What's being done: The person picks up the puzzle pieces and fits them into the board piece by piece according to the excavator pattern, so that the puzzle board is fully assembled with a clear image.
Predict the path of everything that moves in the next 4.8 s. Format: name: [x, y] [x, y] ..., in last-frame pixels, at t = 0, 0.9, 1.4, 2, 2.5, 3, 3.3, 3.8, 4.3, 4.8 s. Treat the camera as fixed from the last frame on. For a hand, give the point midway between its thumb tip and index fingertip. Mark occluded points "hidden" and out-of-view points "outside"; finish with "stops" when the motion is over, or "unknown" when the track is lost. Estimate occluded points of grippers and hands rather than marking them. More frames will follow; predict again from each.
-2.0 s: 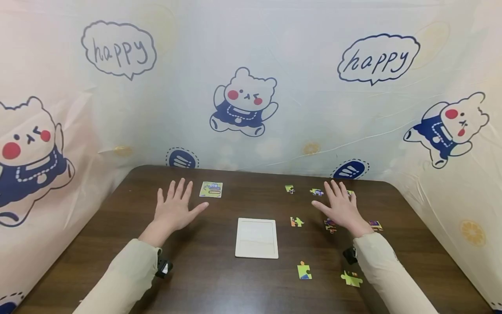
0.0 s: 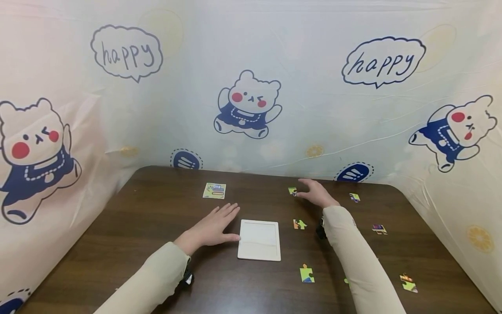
green corner puzzle piece with dark blue marking: [293, 191] [293, 192] [292, 194] [290, 193] [274, 197] [252, 224] [249, 229] stops
right hand: [291, 187] [287, 194] [287, 196] [285, 194] [269, 199] [246, 223] [243, 228] [242, 230] [242, 231] [249, 220]

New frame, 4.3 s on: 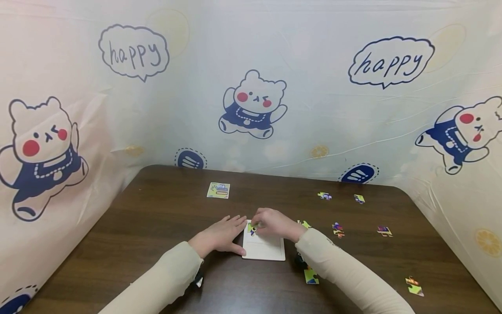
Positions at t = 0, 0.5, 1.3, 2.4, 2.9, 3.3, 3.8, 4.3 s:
green and blue excavator cab puzzle piece: [324, 195] [324, 195] hidden [323, 195] [324, 198] [322, 197] [308, 192] [288, 198]
right hand: [246, 230] [253, 219] [301, 191] [318, 198] [319, 199] [318, 198] [304, 193] [284, 200]

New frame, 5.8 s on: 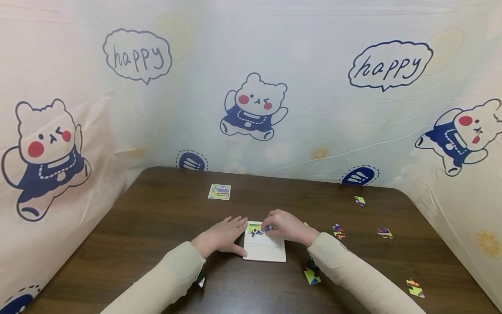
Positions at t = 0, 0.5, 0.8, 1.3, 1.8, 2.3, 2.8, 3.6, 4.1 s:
right hand: [257, 232] [257, 233] [257, 233] [274, 212] [316, 189] [347, 196] [352, 206] [354, 211] [352, 212]

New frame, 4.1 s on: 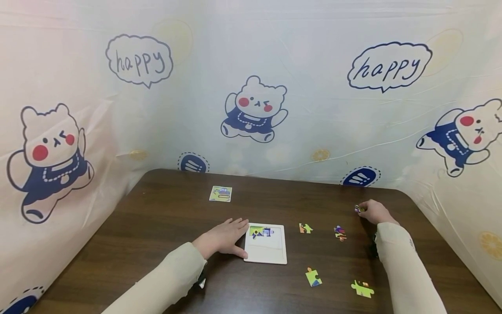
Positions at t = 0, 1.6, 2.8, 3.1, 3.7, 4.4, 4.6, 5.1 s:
green corner puzzle piece with sun: [359, 209] [298, 206] [278, 231] stops
right hand: [353, 213] [290, 208] [267, 235] [267, 236] [267, 235] [291, 227] [296, 229] [301, 231]

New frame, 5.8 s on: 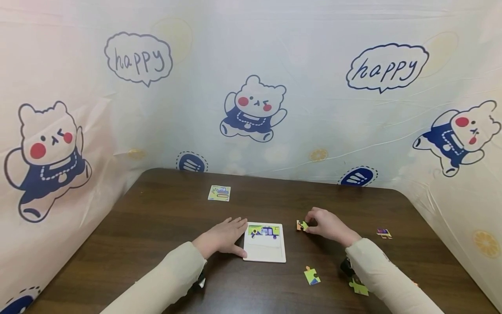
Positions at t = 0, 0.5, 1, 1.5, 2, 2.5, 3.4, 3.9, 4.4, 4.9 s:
green and orange edge puzzle piece: [302, 226] [285, 227] [261, 237] [255, 240] stops
right hand: [299, 228] [281, 230] [258, 241] [251, 242] [251, 242] [248, 244] stops

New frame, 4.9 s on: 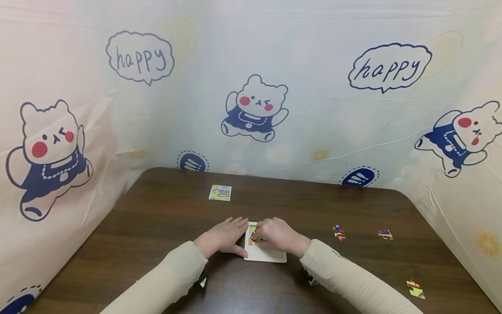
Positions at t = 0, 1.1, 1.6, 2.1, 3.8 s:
purple multicolored puzzle piece: [339, 232] hidden [339, 231] [340, 233] [279, 237]
right hand: [248, 245] [307, 226] [330, 232] [336, 236] [275, 238]

